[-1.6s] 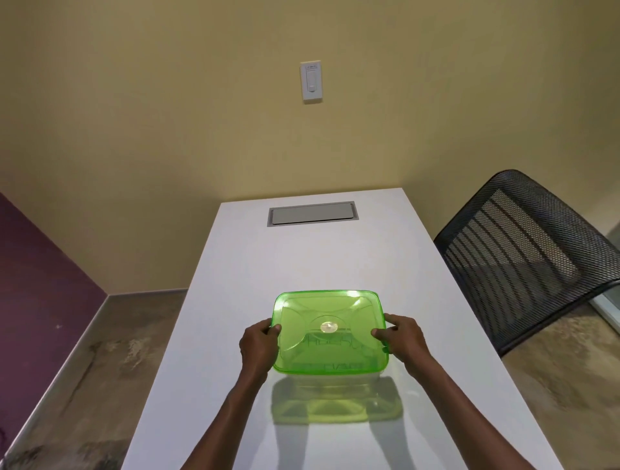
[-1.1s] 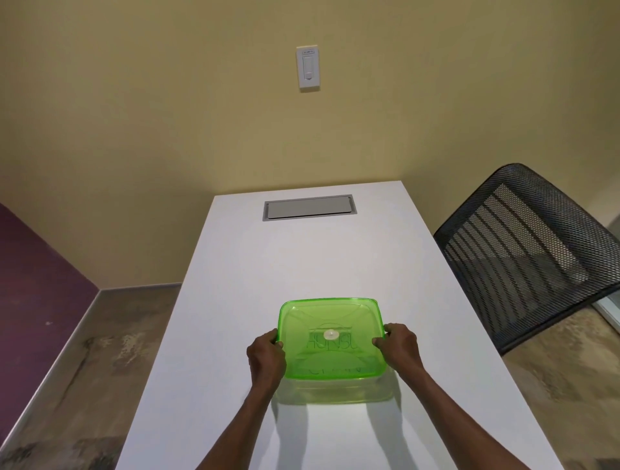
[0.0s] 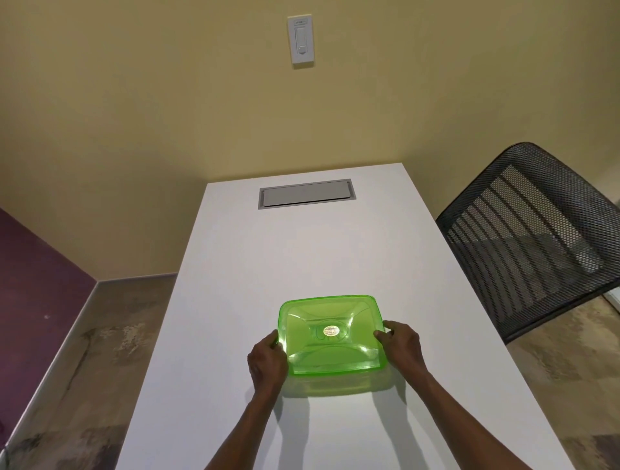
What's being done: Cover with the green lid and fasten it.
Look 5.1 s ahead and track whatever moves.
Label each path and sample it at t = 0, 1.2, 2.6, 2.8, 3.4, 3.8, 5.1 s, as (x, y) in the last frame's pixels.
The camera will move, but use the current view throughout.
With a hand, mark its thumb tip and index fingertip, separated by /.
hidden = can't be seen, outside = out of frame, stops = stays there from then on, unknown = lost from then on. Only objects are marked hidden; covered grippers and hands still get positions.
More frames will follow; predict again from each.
left hand: (276, 351)/(284, 343) (280, 351)/(287, 340) (293, 325)/(278, 308) (291, 326)/(276, 312) (277, 306)/(290, 319) (278, 308)/(287, 327) (287, 370)/(285, 362)
right hand: (376, 334)/(385, 325) (374, 330)/(381, 341) (363, 297)/(373, 303) (365, 297)/(369, 305) (281, 302)/(293, 307) (284, 303)/(301, 305) (288, 371)/(295, 353)

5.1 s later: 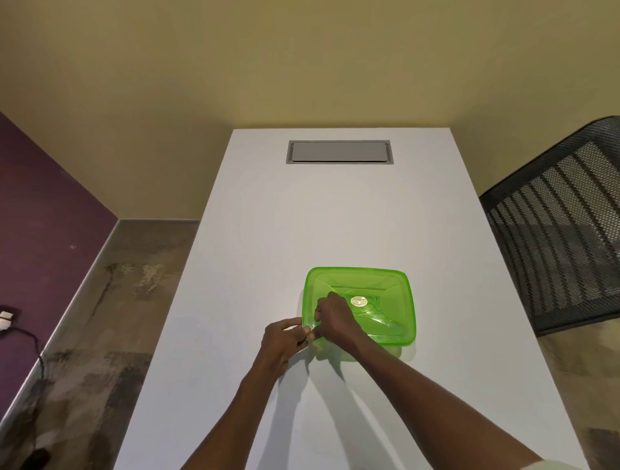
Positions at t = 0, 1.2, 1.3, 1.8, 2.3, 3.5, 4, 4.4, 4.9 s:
left hand: (308, 334)/(307, 326) (390, 335)/(380, 298) (395, 337)/(384, 301) (389, 338)/(386, 310) (398, 320)/(382, 274) (354, 292)/(336, 266) (342, 302)/(321, 277) (350, 293)/(338, 266) (352, 295)/(342, 272)
right hand: (310, 335)/(318, 318) (401, 327)/(422, 319) (404, 332)/(418, 334) (404, 331)/(418, 338) (406, 276)/(422, 291) (384, 288)/(399, 268) (377, 301)/(394, 278) (362, 295)/(377, 270) (361, 297)/(375, 272)

